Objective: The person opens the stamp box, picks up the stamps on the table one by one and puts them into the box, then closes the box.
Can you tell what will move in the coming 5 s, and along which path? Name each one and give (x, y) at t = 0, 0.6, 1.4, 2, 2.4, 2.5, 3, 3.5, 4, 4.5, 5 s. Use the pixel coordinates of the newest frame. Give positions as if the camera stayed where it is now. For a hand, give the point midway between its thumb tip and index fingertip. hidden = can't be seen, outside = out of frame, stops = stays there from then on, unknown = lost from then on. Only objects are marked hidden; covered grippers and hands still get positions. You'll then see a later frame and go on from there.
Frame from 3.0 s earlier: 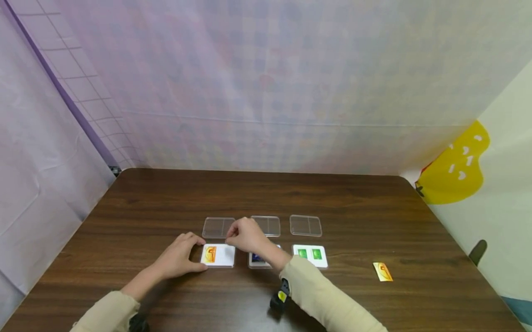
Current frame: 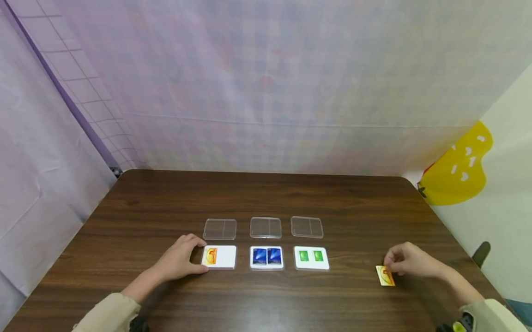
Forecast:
yellow and orange stamp: (385, 276) (370, 264) (297, 252) (252, 247) (230, 253) (228, 254) stops
right hand: (390, 265) (380, 255) (308, 242) (264, 239) (242, 244) (239, 245) (239, 245) (238, 245) (238, 245) (241, 238) (241, 228)

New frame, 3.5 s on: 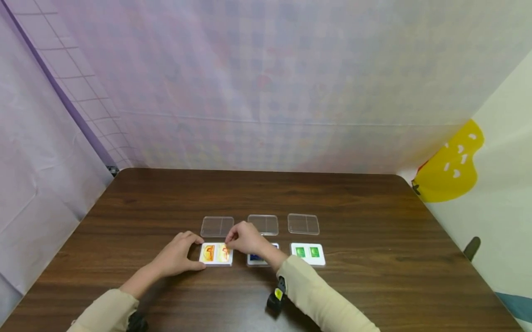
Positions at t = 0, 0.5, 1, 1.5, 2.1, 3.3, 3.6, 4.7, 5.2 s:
clear plastic box lid: (217, 227) (217, 227) (217, 227) (217, 227) (217, 226) (223, 230) (224, 238) (215, 253) (215, 253)
right hand: (236, 243) (236, 242) (239, 235) (238, 225) (236, 224) (244, 229) (244, 238) (236, 252) (236, 252)

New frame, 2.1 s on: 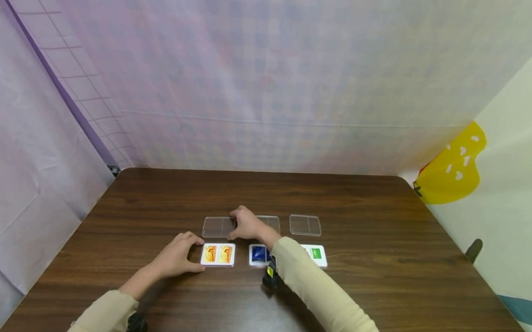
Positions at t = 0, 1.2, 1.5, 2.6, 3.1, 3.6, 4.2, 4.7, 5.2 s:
clear plastic box lid: (219, 227) (226, 231) (226, 239) (218, 254) (218, 254) (219, 254) (213, 253) stops
left hand: (214, 253) (214, 253) (214, 253) (213, 254) (214, 253) (214, 253) (221, 252) (248, 251) (258, 254)
right hand: (238, 225) (246, 230) (246, 238) (238, 253) (237, 253) (237, 253) (250, 238) (278, 222) (282, 224)

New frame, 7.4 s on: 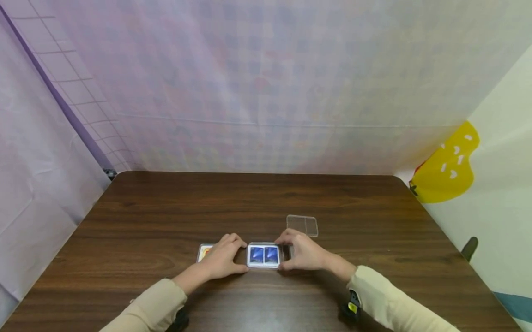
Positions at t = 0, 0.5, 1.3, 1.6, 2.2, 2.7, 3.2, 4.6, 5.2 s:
clear plastic box lid: (303, 225) (303, 225) (303, 225) (303, 225) (303, 225) (302, 224) (302, 226) (309, 244) hidden
left hand: (256, 254) (256, 254) (256, 254) (256, 255) (283, 251) (295, 253) stops
right hand: (284, 253) (281, 255) (281, 255) (281, 248) (311, 228) (319, 223) (317, 225) (326, 245) unknown

